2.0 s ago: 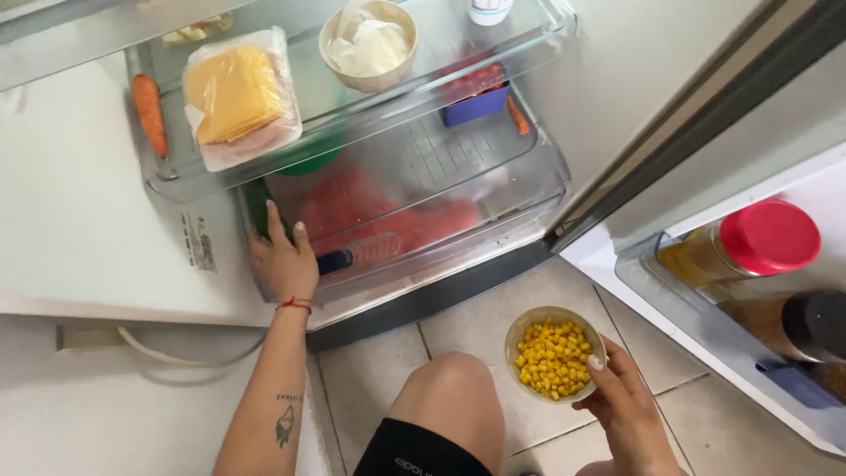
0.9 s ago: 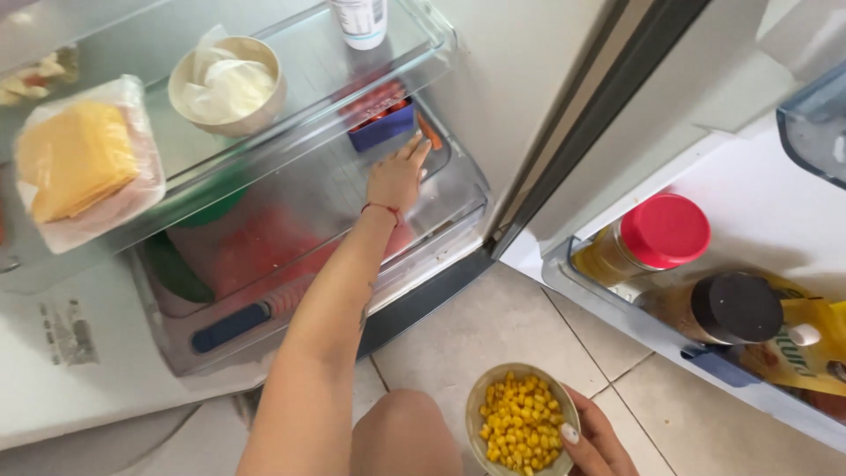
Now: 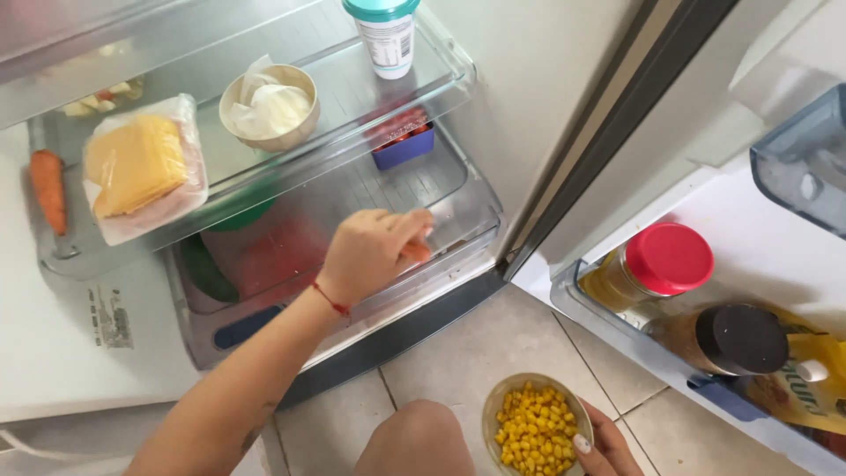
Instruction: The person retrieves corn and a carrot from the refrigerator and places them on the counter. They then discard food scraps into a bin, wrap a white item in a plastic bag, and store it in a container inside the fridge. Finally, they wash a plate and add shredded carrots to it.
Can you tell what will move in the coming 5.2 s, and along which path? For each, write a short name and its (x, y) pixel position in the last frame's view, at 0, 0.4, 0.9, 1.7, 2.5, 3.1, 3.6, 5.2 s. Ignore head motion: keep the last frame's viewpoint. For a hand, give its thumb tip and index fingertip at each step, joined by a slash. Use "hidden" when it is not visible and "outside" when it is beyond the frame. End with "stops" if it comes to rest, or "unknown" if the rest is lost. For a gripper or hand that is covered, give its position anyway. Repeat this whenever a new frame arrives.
small bowl of corn: (537, 426) (514, 418) (526, 411) (501, 386) (326, 30) (327, 41) stops
small thin carrot: (415, 249) (413, 80) (304, 153) outside (353, 69) (392, 290) (407, 282) hidden
white tub with teal lid: (386, 34) (391, 17) (401, 13) (401, 13) (401, 13) hidden hidden hidden
beige bowl with plastic-wrapped white food: (270, 107) (270, 107) (269, 101) (230, 127) stops
left hand: (417, 225)/(425, 212) (403, 90)/(418, 57) (284, 143)/(292, 111) (467, 447)/(478, 432) (339, 52)/(329, 49) (398, 285)/(396, 290) (424, 289)/(410, 290) unknown
right hand: (574, 437)/(573, 406) (549, 418)/(549, 394) (565, 415)/(563, 394) (550, 394)/(523, 360) (569, 400)/(532, 391) (527, 438)/(507, 455) (522, 468)/(510, 449) unknown

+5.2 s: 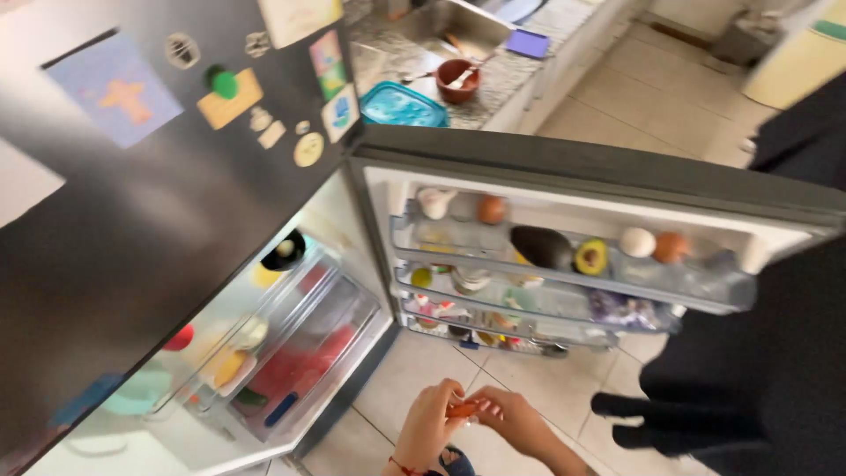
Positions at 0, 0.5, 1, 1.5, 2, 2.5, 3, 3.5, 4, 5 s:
small thin carrot: (461, 410) (834, 282) outside outside outside outside outside (705, 54) outside outside
refrigerator door: (568, 251) (568, 251) (598, 265) (642, 329) (639, 326) (677, 373) (205, 415) (205, 415) hidden hidden
cracked brown egg: (671, 247) (671, 247) (671, 247) (671, 247) (650, 348) outside outside (633, 68) outside outside
right hand: (476, 414)/(468, 407) (771, 310)/(777, 295) outside outside outside outside (776, 342)/(756, 327) (666, 128)/(652, 134) (726, 14)/(709, 21) outside

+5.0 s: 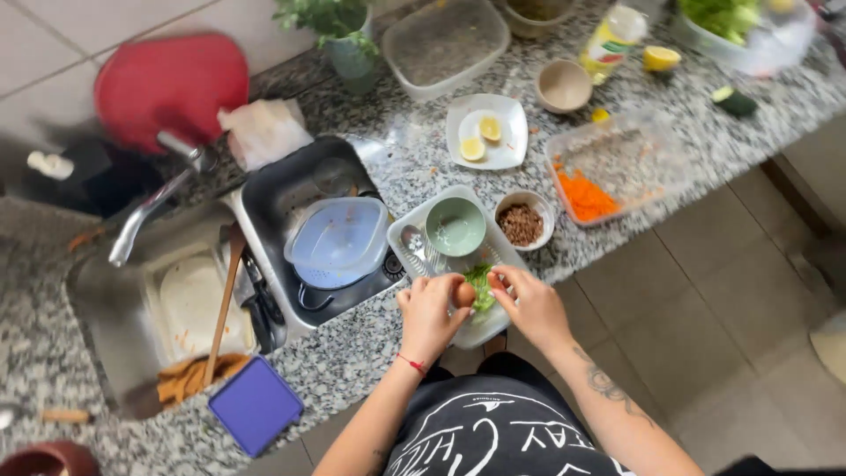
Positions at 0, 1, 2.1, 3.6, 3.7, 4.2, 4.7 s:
cracked brown egg: (463, 294) (482, 309) stops
small green bowl: (455, 226) (414, 164) stops
all-metal spoon: (415, 249) (411, 250) (372, 312) stops
clear ribbed tray with lettuce bits: (456, 264) (456, 264) (456, 264) (437, 285) (445, 295) (440, 291) (438, 284)
boiled egg half: (490, 128) (490, 128) (490, 128) (487, 134) (484, 140) (496, 139) (512, 137)
boiled egg half: (472, 148) (472, 148) (472, 148) (472, 148) (472, 148) (465, 159) (499, 141)
left hand: (470, 319)/(463, 284) (433, 276)/(420, 280) (408, 321)/(398, 321) (411, 314)/(407, 321) (417, 322)/(412, 330) (415, 319)/(407, 326) (409, 311)/(402, 294)
right hand: (495, 297)/(494, 274) (439, 188)/(432, 182) (528, 282)/(535, 279) (503, 161)/(486, 124) (500, 154)/(471, 124) (477, 157)/(449, 153) (506, 158)/(503, 118)

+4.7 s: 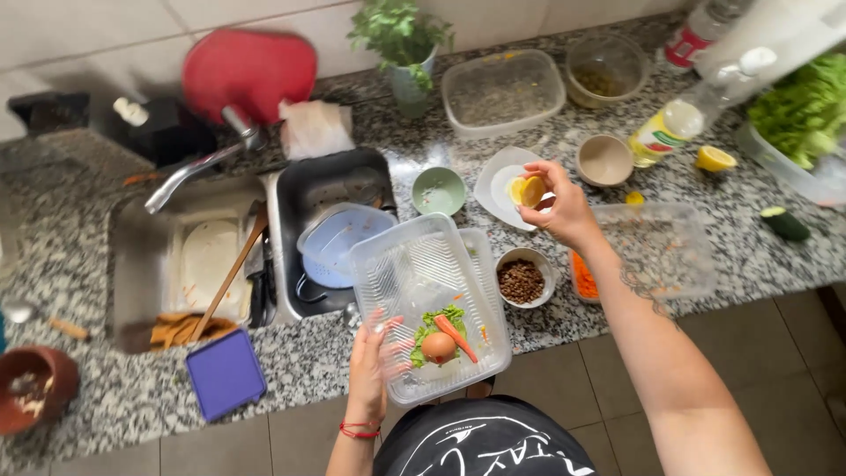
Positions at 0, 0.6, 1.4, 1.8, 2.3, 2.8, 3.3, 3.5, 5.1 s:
clear ribbed tray with lettuce bits: (422, 308) (425, 303) (441, 292) (452, 299) stops
clear tray with shredded carrot: (645, 251) (645, 251) (645, 251) (645, 251) (645, 251) (638, 248) (684, 246) (668, 236) (668, 236)
small bowl of lentils: (524, 278) (524, 278) (524, 278) (524, 278) (524, 278) (524, 278) (524, 278) (525, 278) (584, 288)
left hand: (381, 325)/(383, 307) (382, 316)/(372, 290) (398, 300)/(398, 275) (414, 304)/(396, 272) (397, 312)/(386, 286) (386, 333)/(393, 324) (385, 341)/(391, 332) (410, 347)/(402, 328) (360, 413)/(368, 419)
right hand: (519, 209)/(526, 171) (509, 226)/(509, 211) (516, 340)/(510, 327) (508, 354)/(520, 309) (537, 337)/(536, 339) (636, 292)/(623, 296) (654, 285)/(635, 307) (546, 290)/(560, 278) (510, 399)/(516, 396)

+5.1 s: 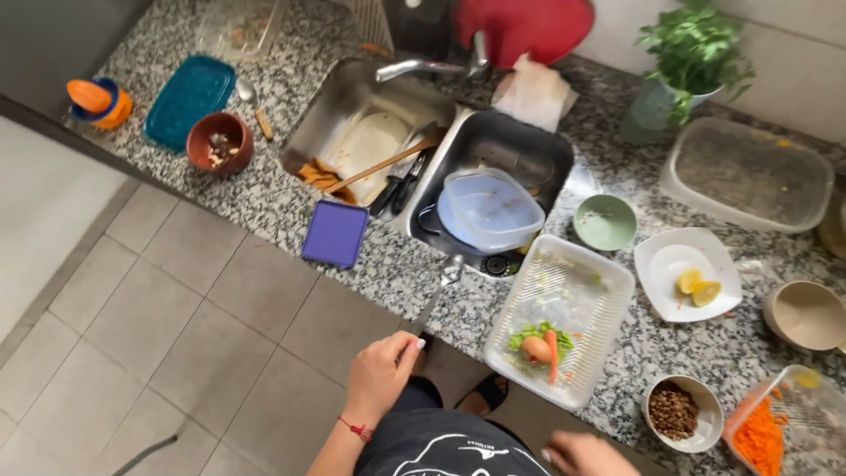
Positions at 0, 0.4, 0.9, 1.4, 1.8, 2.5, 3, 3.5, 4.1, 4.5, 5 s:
brown clay bowl with handle: (219, 143) (219, 143) (219, 143) (219, 143) (220, 141) (284, 193) (398, 451) outside outside outside outside
fork with dark handle: hidden hidden (188, 130) (188, 130) (194, 128) (321, 218) outside outside outside outside outside
left hand: (415, 344)/(416, 353) (324, 296)/(327, 304) (282, 249)/(290, 234) (200, 212)/(206, 209) (191, 142)/(192, 146) (234, 172)/(265, 154) (370, 422)/(411, 410) outside outside outside outside
right hand: (534, 440)/(540, 443) (381, 345)/(376, 335) (333, 251)/(349, 241) (225, 176)/(237, 165) (199, 142)/(206, 133) (285, 216)/(297, 231) outside outside outside outside outside

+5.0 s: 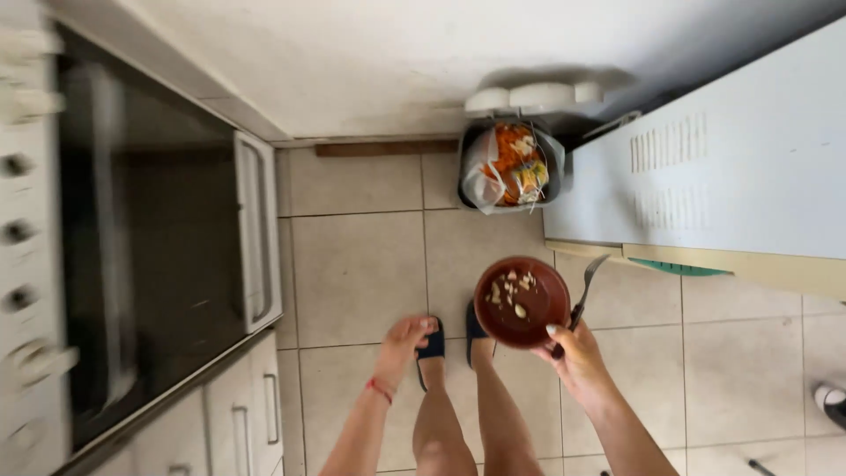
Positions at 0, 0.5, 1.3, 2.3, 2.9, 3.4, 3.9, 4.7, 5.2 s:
brown clay bowl with handle: (522, 303) (559, 178) (550, 125) (567, 118) (585, 157) outside outside hidden hidden
fork with dark handle: (580, 303) (601, 214) (580, 172) (591, 164) (642, 201) (550, 450) outside outside outside
white scalloped bin lid: (533, 97) (533, 97) (533, 97) (533, 97) (552, 86) (510, 189) hidden hidden hidden
left hand: (426, 321)/(430, 322) (510, 171)/(501, 160) (506, 171)/(512, 160) (530, 167)/(533, 160) (487, 158)/(497, 132) unknown
right hand: (544, 328)/(545, 313) (563, 219)/(579, 226) (538, 177)/(565, 171) (550, 176)/(579, 181) (601, 210)/(610, 216) unknown

